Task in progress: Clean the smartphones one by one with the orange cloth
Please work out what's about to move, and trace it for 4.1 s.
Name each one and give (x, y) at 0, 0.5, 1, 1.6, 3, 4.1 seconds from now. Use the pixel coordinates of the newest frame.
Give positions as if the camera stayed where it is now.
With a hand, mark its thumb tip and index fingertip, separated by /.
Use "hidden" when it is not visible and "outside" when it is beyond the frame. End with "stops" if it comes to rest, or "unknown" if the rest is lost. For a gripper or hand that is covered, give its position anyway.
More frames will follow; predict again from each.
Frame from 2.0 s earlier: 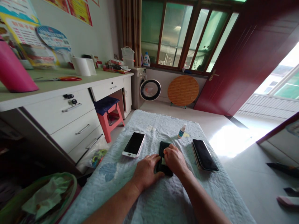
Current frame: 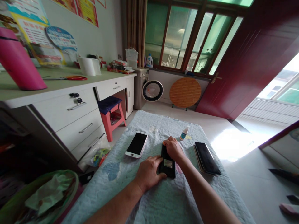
small orange cloth: hidden hidden hidden hidden (172, 156) (163, 154)
right hand: (167, 144)/(164, 147) (163, 147)/(161, 151) (161, 157)/(161, 160) (166, 143)/(164, 146) (175, 156)/(174, 159) (167, 153)/(162, 155)

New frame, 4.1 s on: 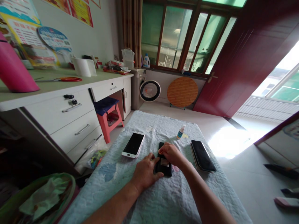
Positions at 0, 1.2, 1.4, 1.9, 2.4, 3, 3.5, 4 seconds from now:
small orange cloth: (159, 153) (163, 152) (163, 154) (162, 161) (162, 163) (162, 166) (166, 163) (161, 155)
right hand: (164, 152)/(159, 154) (166, 153)/(163, 156) (163, 158)/(160, 161) (167, 161)/(164, 162) (163, 159)/(160, 163) (166, 168)/(161, 170) (170, 163)/(167, 165) (164, 156)/(161, 159)

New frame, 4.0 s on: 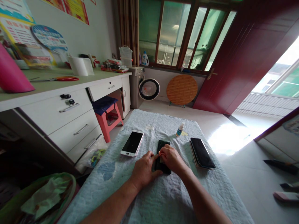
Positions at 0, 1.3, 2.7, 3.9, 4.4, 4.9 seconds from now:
small orange cloth: (160, 153) hidden hidden hidden (166, 166) (167, 160)
right hand: (163, 154)/(161, 157) (168, 141)/(165, 144) (167, 163)/(163, 166) (166, 168)/(161, 170) (171, 167)/(165, 169) (171, 161)/(167, 162)

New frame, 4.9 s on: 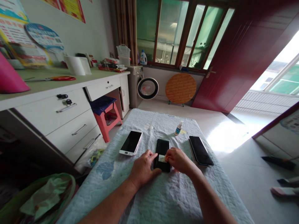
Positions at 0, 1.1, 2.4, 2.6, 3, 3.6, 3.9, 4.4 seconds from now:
small orange cloth: (166, 159) (168, 156) (167, 156) (167, 156) (166, 160) (165, 151) (162, 152) (164, 169)
right hand: (170, 159)/(166, 161) (171, 156)/(167, 158) (170, 156)/(167, 158) (169, 157)/(167, 158) (169, 161)/(165, 163) (168, 152)/(166, 155) (165, 153)/(161, 156) (169, 172)/(164, 173)

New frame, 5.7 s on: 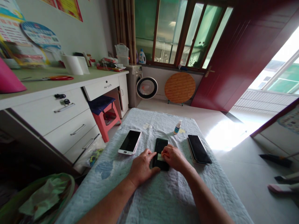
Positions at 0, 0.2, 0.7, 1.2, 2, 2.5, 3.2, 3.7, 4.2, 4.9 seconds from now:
small orange cloth: (163, 154) (162, 154) (163, 154) (163, 150) (163, 150) (163, 149) (163, 147) (160, 148) (164, 139) (156, 140)
right hand: (166, 155)/(163, 156) (166, 155)/(163, 156) (165, 154)/(163, 155) (167, 152)/(164, 152) (166, 153)/(163, 153) (164, 162)/(160, 163) (164, 149)/(163, 152) (163, 150)/(159, 151) (165, 139)/(162, 143) (158, 141)/(155, 143)

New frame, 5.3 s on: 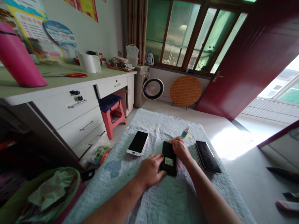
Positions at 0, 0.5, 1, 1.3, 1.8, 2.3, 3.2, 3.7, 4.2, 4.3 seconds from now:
small orange cloth: (171, 142) (164, 142) (165, 152) (166, 159) (168, 174) (174, 151) (180, 152) (179, 153) (182, 152) (180, 151)
left hand: (165, 173)/(166, 158) (165, 174)/(166, 159) (166, 173)/(163, 150) (163, 175)/(166, 156) (161, 174)/(167, 161) (165, 174)/(166, 161) (176, 178)/(167, 158) (175, 176)/(165, 155) (172, 176)/(163, 158) (172, 175)/(163, 157)
right hand: (173, 142)/(170, 145) (166, 142)/(163, 145) (164, 156)/(159, 159) (162, 168)/(159, 171) (173, 173)/(168, 176) (177, 153)/(173, 154) (181, 151)/(181, 156) (181, 152)/(180, 156) (181, 154)/(181, 149) (179, 155)/(177, 152)

